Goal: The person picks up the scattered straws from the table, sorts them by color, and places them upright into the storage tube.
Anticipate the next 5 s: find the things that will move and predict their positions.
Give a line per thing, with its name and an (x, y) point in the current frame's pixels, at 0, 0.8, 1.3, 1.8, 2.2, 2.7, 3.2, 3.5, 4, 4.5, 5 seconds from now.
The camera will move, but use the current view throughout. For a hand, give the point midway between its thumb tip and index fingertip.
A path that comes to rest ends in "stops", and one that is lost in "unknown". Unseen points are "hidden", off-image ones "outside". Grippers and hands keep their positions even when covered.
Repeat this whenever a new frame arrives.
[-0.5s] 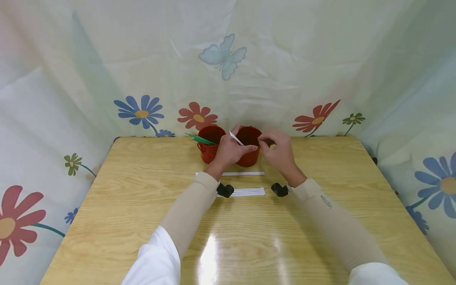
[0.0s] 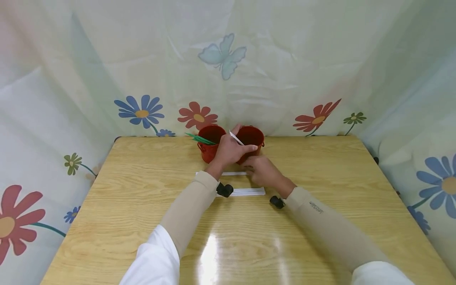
white paper-wrapped straw: (230, 173) (233, 182) (264, 165) (277, 129) (265, 112) (247, 116) (240, 124) (240, 128) (238, 136) stops
right hand: (255, 170) (268, 182) (291, 172) (276, 150) (268, 132) (258, 133) (253, 138) (255, 142) (255, 141) (257, 147) (255, 185)

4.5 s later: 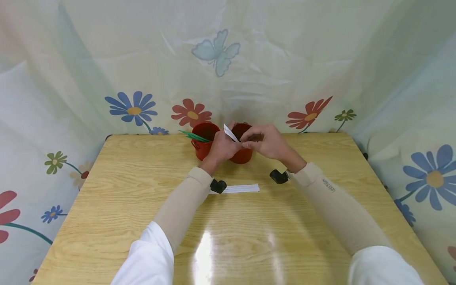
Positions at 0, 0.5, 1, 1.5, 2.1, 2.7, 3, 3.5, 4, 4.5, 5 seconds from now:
white paper-wrapped straw: (230, 186) (230, 186) (230, 189) (232, 190) (261, 138) (253, 108) (243, 124) (234, 135) stops
white paper-wrapped straw: (229, 191) (229, 191) (229, 191) (229, 191) (229, 191) (229, 191) (229, 191) (229, 191) (228, 196) (230, 204) (253, 170)
right hand: (252, 144) (250, 181) (251, 190) (266, 186) (275, 157) (256, 129) (252, 137) (260, 148) (245, 196) (262, 200) (271, 179)

